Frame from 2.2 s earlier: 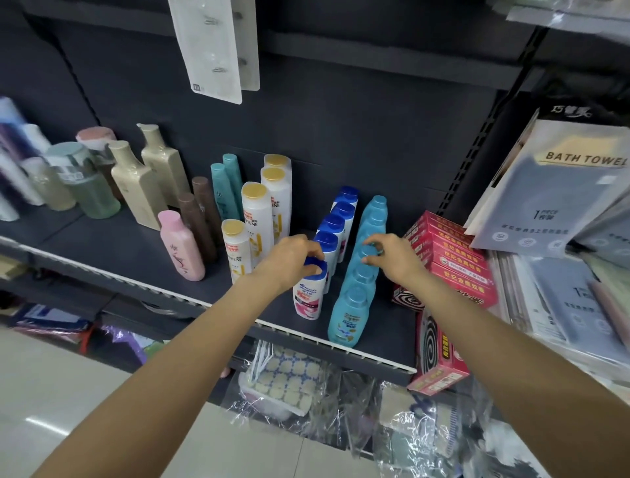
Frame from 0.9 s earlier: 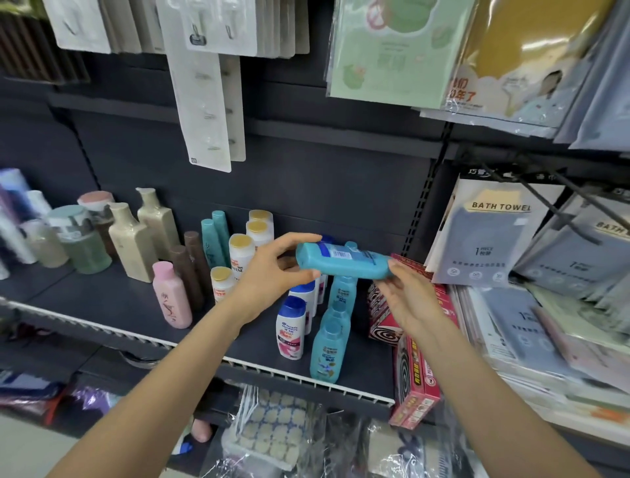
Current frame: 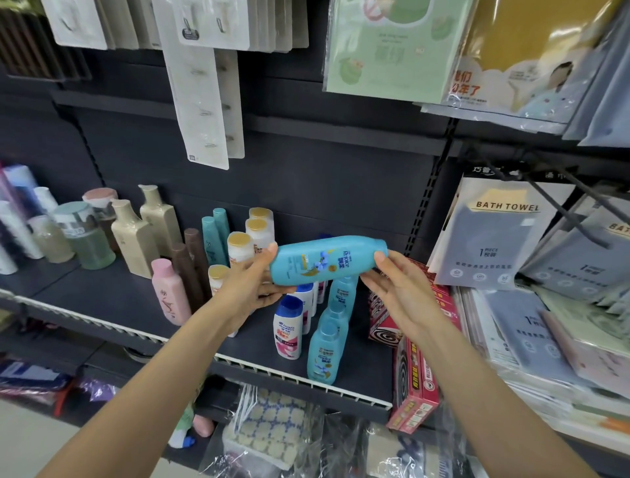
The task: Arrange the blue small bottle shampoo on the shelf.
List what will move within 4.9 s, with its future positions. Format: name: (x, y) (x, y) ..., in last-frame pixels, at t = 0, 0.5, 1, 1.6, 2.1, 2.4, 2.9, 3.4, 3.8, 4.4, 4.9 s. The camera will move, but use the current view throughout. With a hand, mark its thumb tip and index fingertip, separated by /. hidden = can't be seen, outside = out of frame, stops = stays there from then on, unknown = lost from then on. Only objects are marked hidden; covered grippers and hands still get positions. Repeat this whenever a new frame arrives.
small turquoise shampoo bottle: (327, 260) (346, 261) (338, 287) (335, 297) stops
small turquoise shampoo bottle: (342, 292) (342, 292) (342, 292) (342, 292) (328, 273) (327, 269) (336, 232) (324, 237) (315, 235) (321, 234) (334, 231)
left hand: (275, 246)/(288, 259) (301, 277)/(302, 275) (302, 295)/(307, 273) (302, 296)/(307, 275) (302, 292)/(309, 273) (303, 291)/(308, 273) (306, 231)/(312, 258) (301, 245)/(304, 219) (293, 254)/(305, 218) (285, 231)/(294, 240) (297, 240)/(300, 250)
right hand: (374, 255)/(365, 248) (376, 234)/(380, 237) (339, 274)/(346, 263) (335, 300)/(339, 288) (339, 280)/(345, 268) (347, 259)/(351, 250) (390, 224)/(387, 219) (377, 241)/(377, 231) (371, 245)/(369, 229) (369, 241)/(370, 225) (371, 218)/(374, 208)

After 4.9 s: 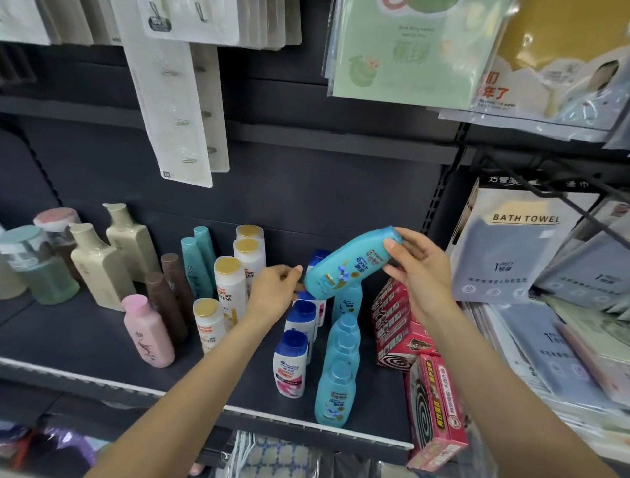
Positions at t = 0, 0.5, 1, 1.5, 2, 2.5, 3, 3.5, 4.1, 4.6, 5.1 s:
small turquoise shampoo bottle: (350, 263) (354, 293) (344, 306) stops
small turquoise shampoo bottle: (348, 300) (348, 300) (348, 300) (352, 271) (372, 247) (398, 235) (384, 242) (377, 241) (366, 242) (370, 253) (352, 277)
left hand: (298, 265)/(301, 276) (312, 296)/(315, 275) (311, 298)/(315, 278) (311, 298)/(313, 279) (318, 294)/(315, 276) (323, 236)/(334, 255) (330, 258)/(327, 231) (329, 260)/(325, 230) (311, 244)/(321, 260) (317, 275)/(317, 258) (315, 282)/(321, 267)
right hand: (387, 241)/(389, 228) (354, 283)/(358, 270) (343, 301)/(348, 288) (348, 288)/(351, 272) (362, 244)/(364, 236) (407, 233)/(399, 226) (387, 253)/(379, 251) (386, 244)/(378, 238) (391, 226)/(383, 225) (366, 239)/(373, 233) (349, 275)/(352, 266)

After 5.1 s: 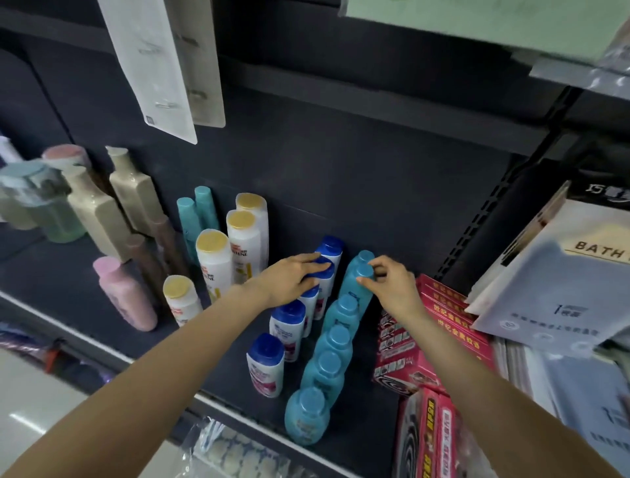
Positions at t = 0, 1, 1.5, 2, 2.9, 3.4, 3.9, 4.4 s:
small turquoise shampoo bottle: (361, 259) (363, 263) (382, 218) (375, 235) (362, 238) (377, 238) (375, 257) (366, 267)
left hand: (315, 277)/(327, 259) (316, 278)/(327, 259) (335, 222)/(328, 221) (322, 222)/(319, 221) (302, 230)/(303, 219) (324, 236)/(329, 256) (317, 273)/(326, 254) (320, 271)/(327, 257)
right hand: (357, 276)/(364, 265) (363, 253)/(372, 249) (420, 183)/(424, 179) (435, 223)/(420, 218) (422, 234)/(411, 218) (424, 209)/(422, 205) (373, 237)/(384, 232) (362, 261)/(371, 259)

